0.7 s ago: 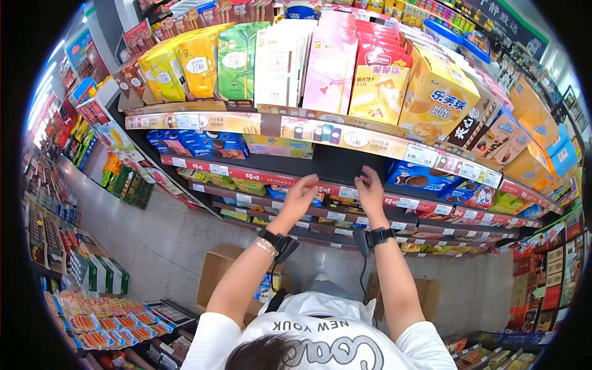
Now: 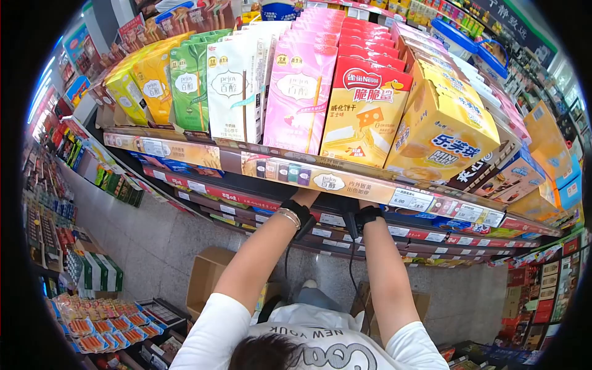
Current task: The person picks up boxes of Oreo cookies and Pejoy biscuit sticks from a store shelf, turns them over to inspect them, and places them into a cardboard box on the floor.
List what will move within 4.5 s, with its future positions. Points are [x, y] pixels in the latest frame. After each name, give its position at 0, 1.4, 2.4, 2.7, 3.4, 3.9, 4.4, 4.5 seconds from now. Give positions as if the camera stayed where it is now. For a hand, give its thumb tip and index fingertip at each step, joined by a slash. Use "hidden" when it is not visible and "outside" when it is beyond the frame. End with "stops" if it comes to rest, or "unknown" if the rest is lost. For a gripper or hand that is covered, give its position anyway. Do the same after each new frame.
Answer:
blue and white Oreo Thins box: hidden [320, 201] [236, 311] [234, 319] [233, 324] [205, 316] [231, 308] [236, 302]
left hand: [328, 174]/[326, 168] [293, 214]/[272, 194] [197, 306]/[193, 291] [198, 325]/[194, 301] [190, 316]/[199, 306] [189, 329]/[187, 316] [227, 320]/[223, 319] [233, 314]/[229, 313]

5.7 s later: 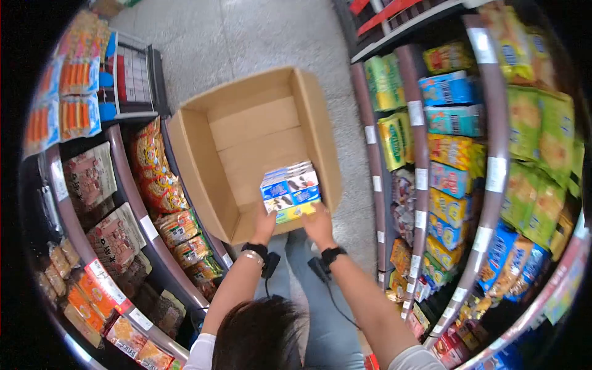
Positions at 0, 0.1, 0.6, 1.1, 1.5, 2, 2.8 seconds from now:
left hand: [276, 210]/[267, 199] [278, 222]/[270, 211] [314, 352]/[315, 333] outside/[466, 369] unknown
right hand: [304, 214]/[312, 205] [316, 230]/[323, 220] [463, 351]/[469, 341] outside outside unknown

